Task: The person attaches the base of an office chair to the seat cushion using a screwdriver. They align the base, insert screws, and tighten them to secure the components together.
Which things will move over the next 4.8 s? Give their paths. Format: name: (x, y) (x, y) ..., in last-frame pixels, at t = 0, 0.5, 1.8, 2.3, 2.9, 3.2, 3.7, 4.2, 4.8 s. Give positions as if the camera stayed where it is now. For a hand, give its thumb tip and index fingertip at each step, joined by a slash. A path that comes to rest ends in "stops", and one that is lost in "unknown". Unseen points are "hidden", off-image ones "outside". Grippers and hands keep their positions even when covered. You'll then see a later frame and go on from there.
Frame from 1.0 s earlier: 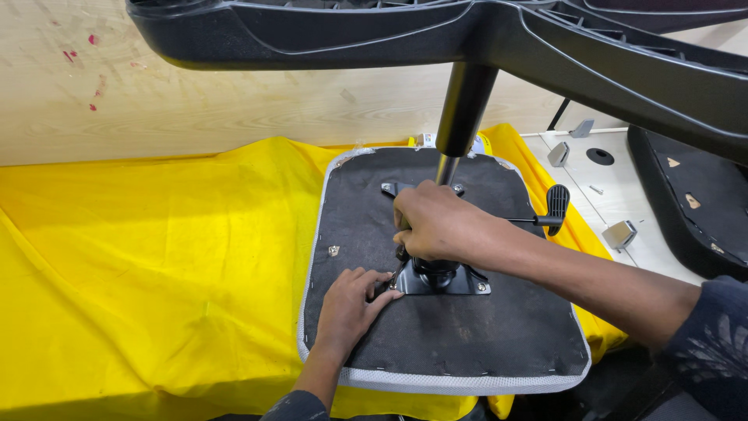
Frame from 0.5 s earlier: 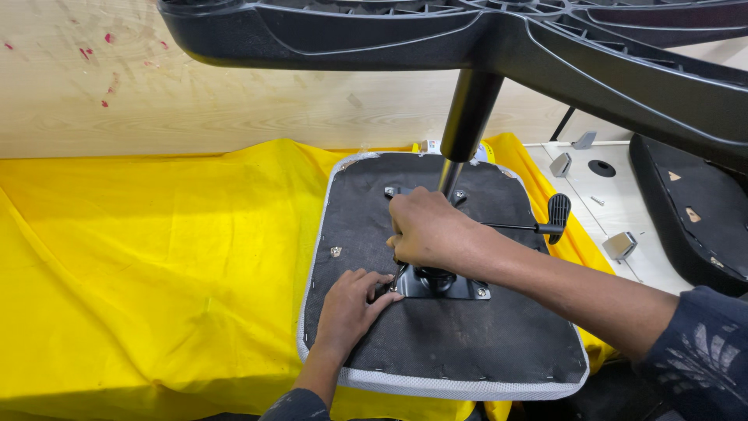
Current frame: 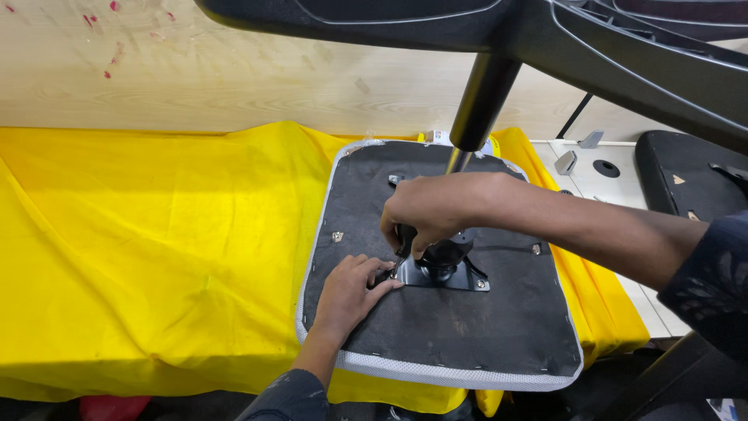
right hand: (416, 257)/(400, 247) (411, 250)/(408, 244) (410, 249)/(392, 245) (415, 247)/(398, 226) (400, 242)/(401, 224) (400, 239)/(402, 222) (398, 236)/(405, 220) (403, 241)/(411, 225) (403, 241)/(415, 223)

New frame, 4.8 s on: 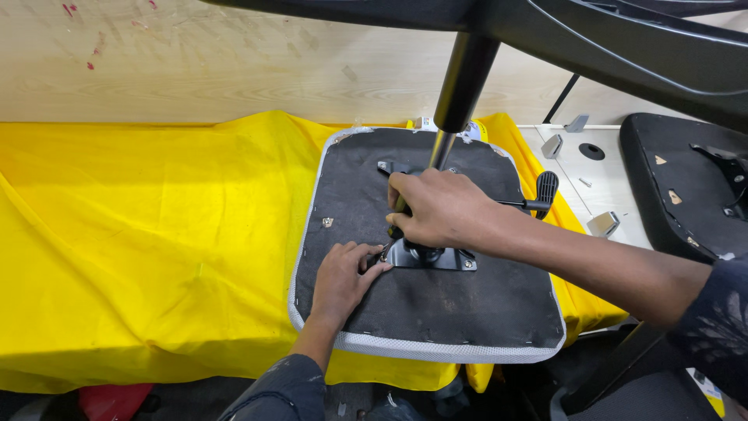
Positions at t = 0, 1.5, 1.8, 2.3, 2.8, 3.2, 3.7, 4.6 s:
black-handled screwdriver: (395, 232) (147, 260) (136, 269) (128, 271) stops
left hand: (390, 269)/(379, 251) (184, 298)/(167, 267) (186, 309)/(159, 277) (225, 306)/(204, 288) (268, 330)/(236, 299) (287, 258)/(247, 208) (276, 286)/(239, 225) (276, 296)/(235, 234)
right hand: (392, 223)/(404, 206) (344, 331)/(359, 271) (344, 328)/(359, 267) (368, 325)/(370, 276) (431, 298)/(438, 261) (436, 246)/(453, 206) (426, 255)/(445, 211) (422, 266)/(439, 220)

